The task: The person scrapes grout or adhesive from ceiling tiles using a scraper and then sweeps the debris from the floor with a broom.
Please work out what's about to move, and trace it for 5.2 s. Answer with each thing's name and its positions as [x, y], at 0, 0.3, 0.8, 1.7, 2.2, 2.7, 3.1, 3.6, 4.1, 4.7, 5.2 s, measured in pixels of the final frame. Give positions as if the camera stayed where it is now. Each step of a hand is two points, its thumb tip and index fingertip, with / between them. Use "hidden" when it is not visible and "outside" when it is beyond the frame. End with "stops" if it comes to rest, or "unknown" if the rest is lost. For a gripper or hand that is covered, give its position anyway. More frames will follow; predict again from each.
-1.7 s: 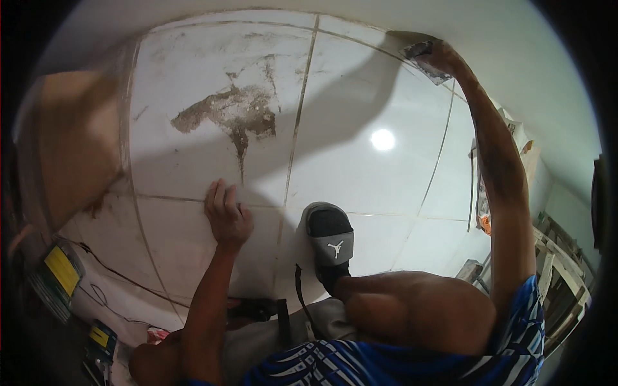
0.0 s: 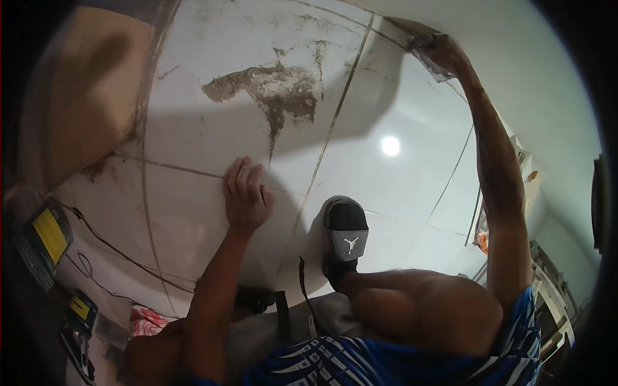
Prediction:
flat metal scraper: [431, 60] [424, 54] [410, 48] [422, 53] [408, 42] [387, 34] [412, 52] [427, 73] [434, 82] [424, 72] [417, 60]
right hand: [406, 43]/[405, 38] [408, 44]/[408, 40] [410, 43]/[406, 40] [429, 63]/[424, 58] [409, 50]/[406, 41] [396, 39]/[391, 31] [421, 68]/[416, 55] [439, 84]/[435, 71] [446, 93]/[443, 83] [437, 81]/[432, 74] [429, 71]/[425, 62]

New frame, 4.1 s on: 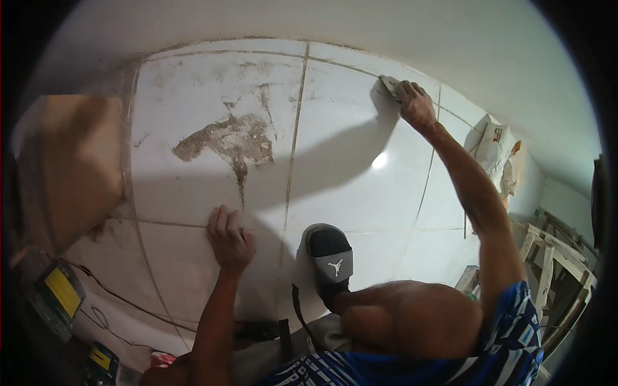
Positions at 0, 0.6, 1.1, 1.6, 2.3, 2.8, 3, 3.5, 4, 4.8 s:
flat metal scraper: [392, 87] [380, 79] [370, 70] [392, 84] [418, 103] [448, 108] [408, 87] [442, 87] [420, 83] [419, 83]
right hand: [407, 93]/[401, 85] [395, 85]/[389, 78] [384, 77]/[379, 69] [404, 85]/[400, 80] [411, 94]/[407, 91] [437, 91]/[436, 87] [407, 81]/[411, 77] [415, 81]/[413, 75] [411, 82]/[410, 74] [415, 90]/[410, 86]

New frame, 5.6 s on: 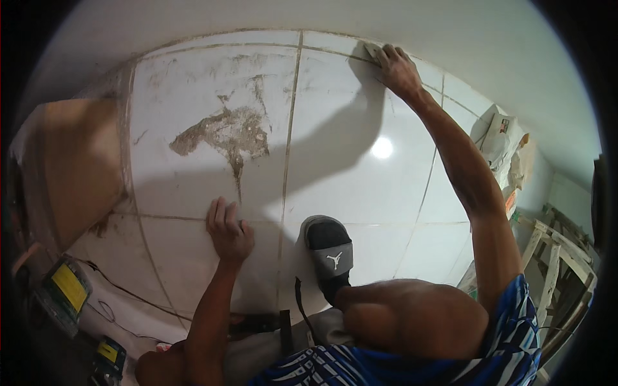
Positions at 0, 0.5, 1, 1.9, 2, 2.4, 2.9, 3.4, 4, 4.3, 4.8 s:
flat metal scraper: [374, 52] [318, 46] [313, 39] [451, 106] [442, 113] [436, 112] [433, 105] [413, 84] [283, 157] [251, 211] [184, 200]
left hand: [242, 222]/[233, 205] [241, 223]/[232, 206] [247, 219]/[239, 201] [238, 225]/[229, 208] [238, 225]/[229, 209] [238, 224]/[228, 208] [239, 224]/[230, 208] [237, 225]/[230, 207] [233, 200]/[223, 191] [212, 181]/[221, 180] [164, 195]/[180, 184]
right hand: [378, 66]/[373, 55] [326, 55]/[325, 50] [318, 54]/[318, 46] [439, 93]/[438, 88] [438, 95]/[441, 92] [436, 97]/[436, 102] [440, 88]/[438, 91] [427, 71]/[425, 73] [280, 147]/[275, 142] [241, 205]/[244, 197] [156, 186]/[165, 171]

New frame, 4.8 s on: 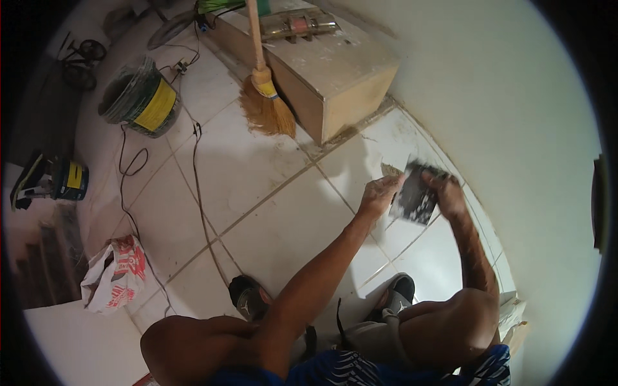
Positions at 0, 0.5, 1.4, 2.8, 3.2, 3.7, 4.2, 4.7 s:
flat metal scraper: [416, 192] [344, 53] [342, 72] stops
straw broom with wooden handle: [266, 98] [266, 98] [240, 97] [518, 291] [484, 230] [465, 200] [501, 231] [468, 171]
left hand: [405, 179]/[408, 186] [385, 214]/[382, 215] [367, 208]/[371, 207] [385, 366]/[368, 349] outside/[189, 367] outside outside outside
right hand: [428, 175]/[424, 174] [344, 61]/[343, 48] [217, 17]/[234, 18] [507, 329]/[511, 335] [517, 348]/[508, 340] [476, 275]/[474, 281] [496, 273]/[498, 284] [482, 222]/[478, 229]

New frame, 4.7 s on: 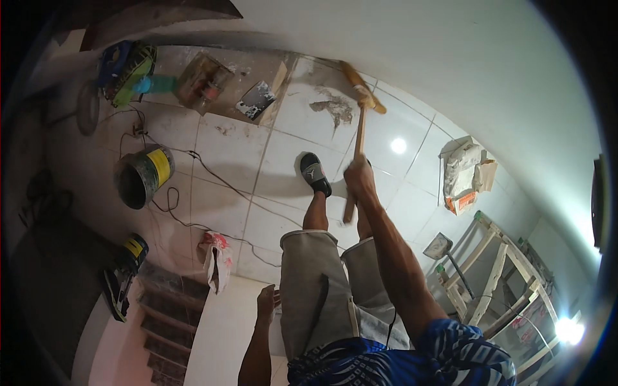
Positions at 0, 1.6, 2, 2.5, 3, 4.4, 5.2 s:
straw broom with wooden handle: [363, 93] [310, 105] [320, 76] [319, 94] [341, 125] [181, 33] [193, 37]
left hand: [271, 286]/[275, 285] [276, 286]/[283, 286] [280, 289]/[285, 289] [283, 296]/[285, 293] [306, 303]/[308, 301] [284, 290]/[292, 293] [283, 288]/[290, 290]
right hand: [347, 162]/[352, 159] [342, 183]/[347, 166] [338, 173]/[342, 154] [362, 187]/[365, 168] [377, 211]/[378, 193] [250, 48]/[260, 58] [328, 56]/[328, 63]

